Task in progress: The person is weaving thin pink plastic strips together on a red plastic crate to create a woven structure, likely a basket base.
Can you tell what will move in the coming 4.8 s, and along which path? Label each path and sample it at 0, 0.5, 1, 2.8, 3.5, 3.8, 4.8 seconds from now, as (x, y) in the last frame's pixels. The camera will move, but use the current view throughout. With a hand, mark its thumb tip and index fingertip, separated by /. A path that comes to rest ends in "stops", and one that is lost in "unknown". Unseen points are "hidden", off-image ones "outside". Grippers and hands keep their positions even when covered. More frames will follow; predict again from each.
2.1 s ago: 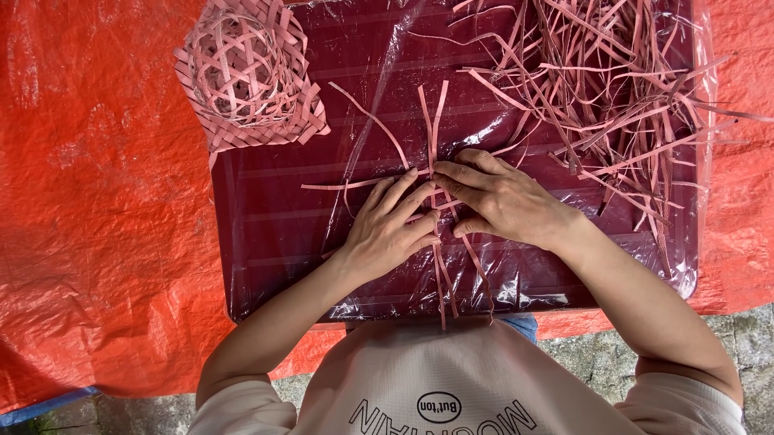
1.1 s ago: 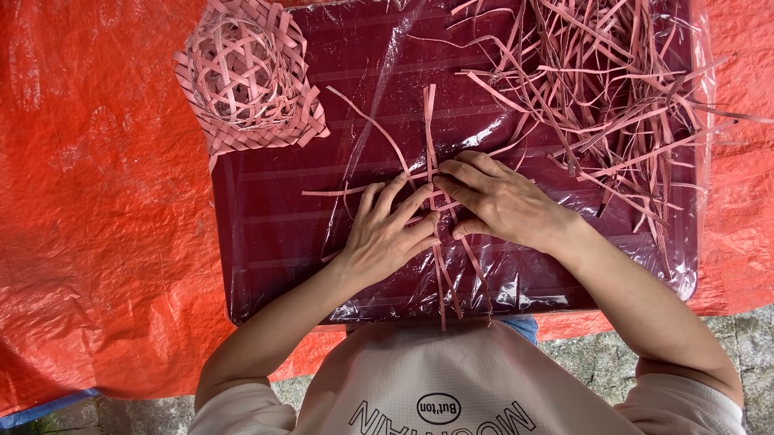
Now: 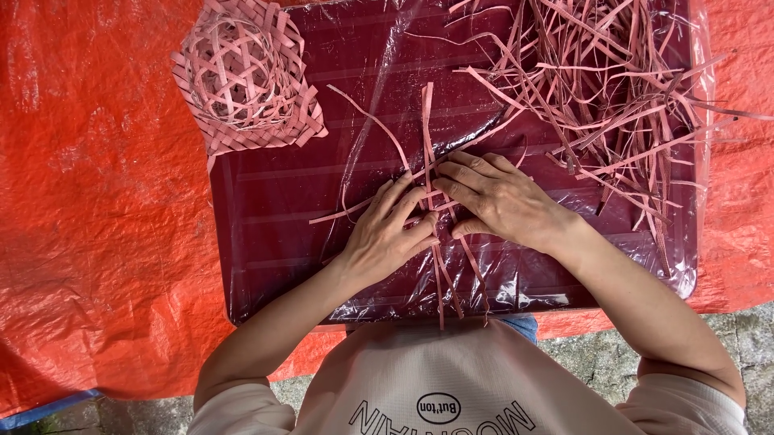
left hand: (438, 239)/(431, 221) (440, 239)/(437, 218) (438, 238)/(439, 217) (422, 229)/(423, 205) (416, 224)/(421, 210) (412, 219)/(416, 207) (418, 223)/(412, 209)
right hand: (454, 244)/(437, 184) (453, 244)/(437, 186) (446, 231)/(441, 188) (465, 263)/(475, 254) (453, 210)/(450, 201) stops

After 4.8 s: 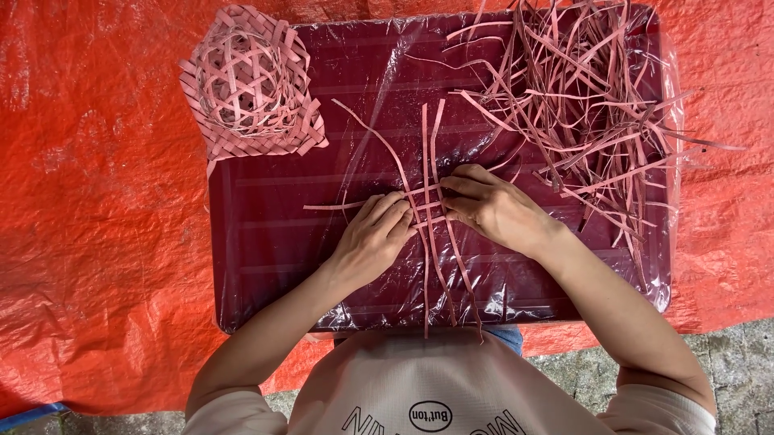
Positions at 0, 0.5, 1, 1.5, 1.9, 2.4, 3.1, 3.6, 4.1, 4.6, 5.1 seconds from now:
left hand: (414, 232)/(408, 218) (412, 229)/(409, 215) (412, 226)/(409, 215) (412, 226)/(409, 214) (410, 225)/(410, 216) (403, 222)/(407, 217) (414, 223)/(407, 218) (415, 221)/(427, 211) (409, 224)/(429, 216) (394, 222)/(434, 212) (398, 224)/(431, 213)
right hand: (444, 220)/(445, 207) (442, 219)/(445, 206) (444, 216)/(443, 208) (445, 217)/(444, 208) (445, 216)/(445, 207) (446, 217)/(451, 213) (430, 235)/(448, 214) (434, 235)/(448, 210) (439, 229)/(447, 203) (549, 105)/(545, 107) (536, 136)/(539, 131)

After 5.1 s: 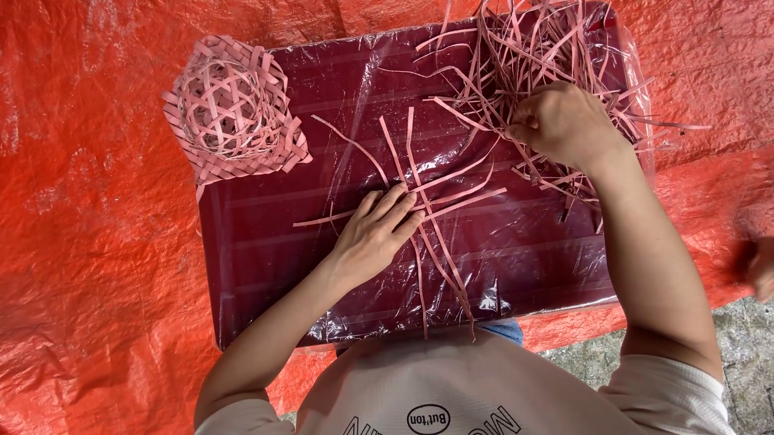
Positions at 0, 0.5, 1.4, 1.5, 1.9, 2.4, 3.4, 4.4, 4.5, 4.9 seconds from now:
long pink plastic strip: hidden (511, 145) (515, 130) (512, 134) (497, 142) (480, 143) (436, 153) (453, 147) (462, 144) (464, 161)
left hand: (388, 229)/(418, 215) (396, 224)/(414, 220) (389, 221)/(428, 209) (385, 223)/(429, 209) (400, 227)/(421, 220) (404, 225)/(422, 219) (417, 244)/(425, 219) stops
right hand: (509, 132)/(513, 128) (514, 162)/(531, 166) (523, 159)/(512, 152) (517, 165)/(509, 161) (494, 178)/(486, 170) (494, 167)/(486, 163) (454, 169)/(441, 161) (464, 170)/(436, 158) (470, 162)/(441, 136) (456, 177)/(443, 159)

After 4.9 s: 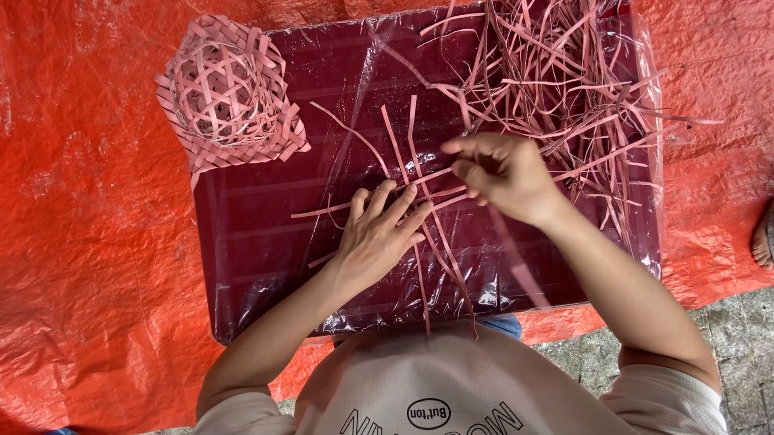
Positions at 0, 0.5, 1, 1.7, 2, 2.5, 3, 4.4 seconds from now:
long pink plastic strip: (469, 151) (443, 180) (435, 184) (429, 189) (430, 188) stops
left hand: (420, 234)/(427, 204) (422, 235)/(417, 198) (420, 233)/(414, 215) (435, 237)/(416, 219) (433, 241)/(413, 215) (434, 248)/(413, 207) (418, 239)/(390, 202) (374, 130)/(362, 108)
right hand: (460, 168)/(447, 149) (441, 183)/(431, 172) (444, 222)/(425, 188) (436, 232)/(425, 190) (439, 245)/(427, 193) (439, 249)/(427, 194) (439, 250)/(425, 197) (440, 246)/(417, 174)

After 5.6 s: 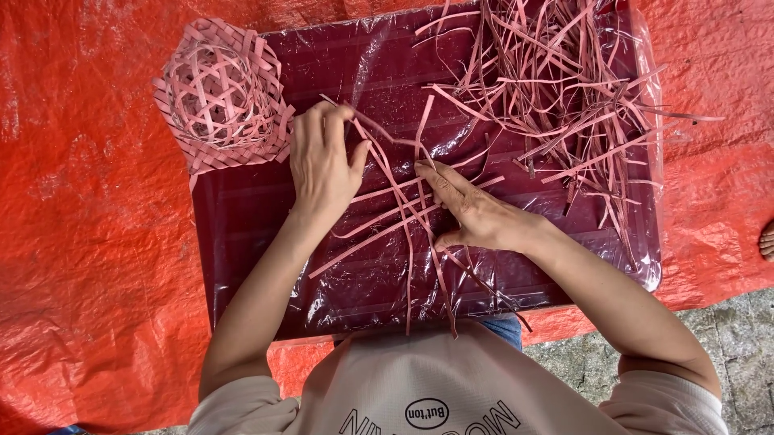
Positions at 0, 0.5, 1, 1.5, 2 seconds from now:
long pink plastic strip: (435, 191) (428, 200) (428, 211) stops
left hand: (363, 142)/(351, 121) (410, 239)/(392, 193) (401, 235)/(392, 203) stops
right hand: (437, 254)/(416, 167) (436, 251)/(407, 182) (432, 255)/(403, 203) stops

